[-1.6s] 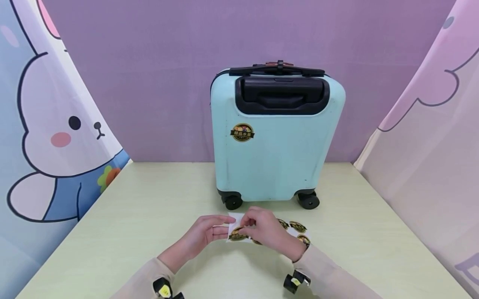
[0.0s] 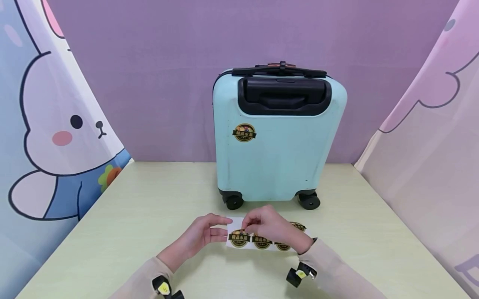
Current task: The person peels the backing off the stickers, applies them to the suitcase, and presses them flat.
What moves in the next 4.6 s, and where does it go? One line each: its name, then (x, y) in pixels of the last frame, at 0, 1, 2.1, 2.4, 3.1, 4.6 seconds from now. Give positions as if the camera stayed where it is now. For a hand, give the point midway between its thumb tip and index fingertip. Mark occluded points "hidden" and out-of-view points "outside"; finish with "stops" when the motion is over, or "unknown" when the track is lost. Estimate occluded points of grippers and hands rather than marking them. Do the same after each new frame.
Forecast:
round black and gold sticker: (239, 238) (242, 241) (248, 238) (251, 230) (257, 218) (259, 199)
left hand: (225, 221) (225, 223) (223, 225) (223, 226) (221, 225) (244, 205)
right hand: (242, 232) (245, 237) (251, 231) (254, 223) (262, 209) (264, 193)

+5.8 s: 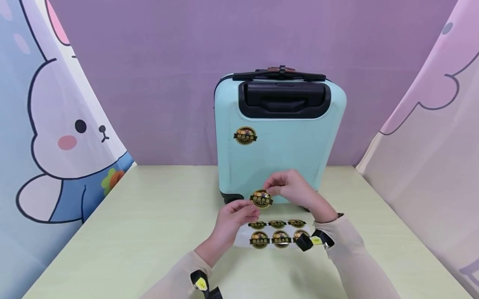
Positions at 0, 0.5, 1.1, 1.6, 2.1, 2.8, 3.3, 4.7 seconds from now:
round black and gold sticker: (261, 199) (264, 192) (267, 180) (270, 172) (270, 163) (270, 152) (272, 146) (272, 138)
left hand: (254, 207) (258, 200) (260, 186) (262, 179) (264, 174) (263, 164) (264, 159) (265, 150)
right hand: (264, 191) (267, 184) (270, 172) (273, 163) (275, 154) (278, 145) (279, 141) (282, 137)

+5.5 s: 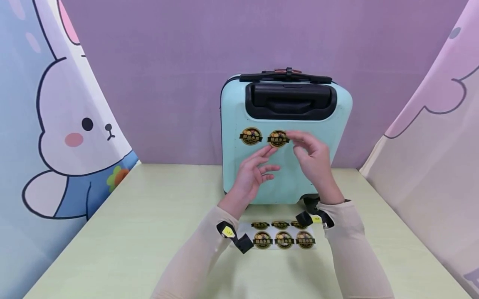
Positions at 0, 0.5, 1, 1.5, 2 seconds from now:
left hand: (268, 151) (267, 151) (262, 154) (258, 159) (258, 159)
right hand: (291, 140) (295, 138) (291, 139) (277, 148) (282, 139)

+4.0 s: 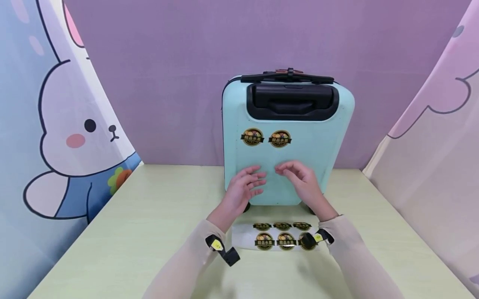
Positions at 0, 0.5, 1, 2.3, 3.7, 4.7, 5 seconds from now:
left hand: (258, 171) (256, 186) (250, 204) (250, 229) (253, 224) stops
right hand: (280, 170) (275, 188) (272, 203) (267, 224) (261, 223) (261, 226) (263, 227)

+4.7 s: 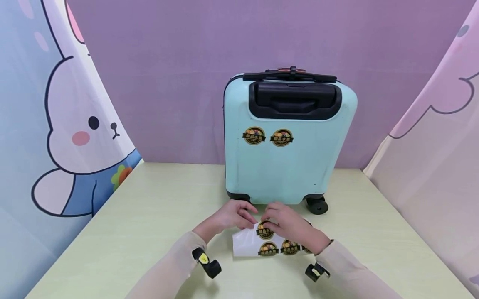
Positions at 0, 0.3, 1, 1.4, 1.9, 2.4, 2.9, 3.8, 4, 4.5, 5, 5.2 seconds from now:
round black and gold sticker: (266, 229) (266, 230) (268, 231) (268, 231) (269, 228) (272, 227) (273, 224) (274, 216) (275, 213) (275, 209) stops
left hand: (254, 221) (254, 220) (255, 221) (253, 222) (252, 222) (250, 223) (250, 224) (254, 217) (258, 216) (265, 215) stops
right hand: (262, 226) (263, 226) (266, 224) (267, 224) (269, 222) (270, 219) (273, 217) (274, 207) (275, 204) (277, 200) stops

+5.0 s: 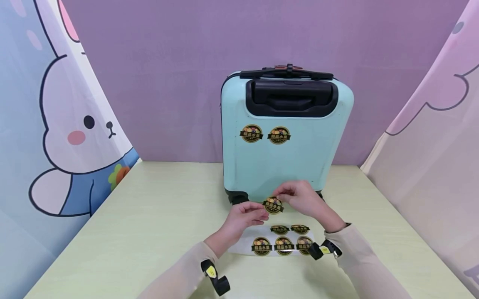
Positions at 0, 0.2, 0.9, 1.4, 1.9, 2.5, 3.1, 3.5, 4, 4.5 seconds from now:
round black and gold sticker: (273, 205) (273, 205) (267, 200) (263, 190) (259, 182) (254, 174) (250, 167) (249, 162) (249, 158) (248, 156)
left hand: (264, 211) (264, 210) (259, 205) (255, 198) (251, 193) (245, 185) (241, 178) (241, 174) (241, 170) (240, 168)
right hand: (274, 197) (274, 196) (270, 189) (267, 179) (263, 171) (260, 164) (258, 158) (257, 156) stops

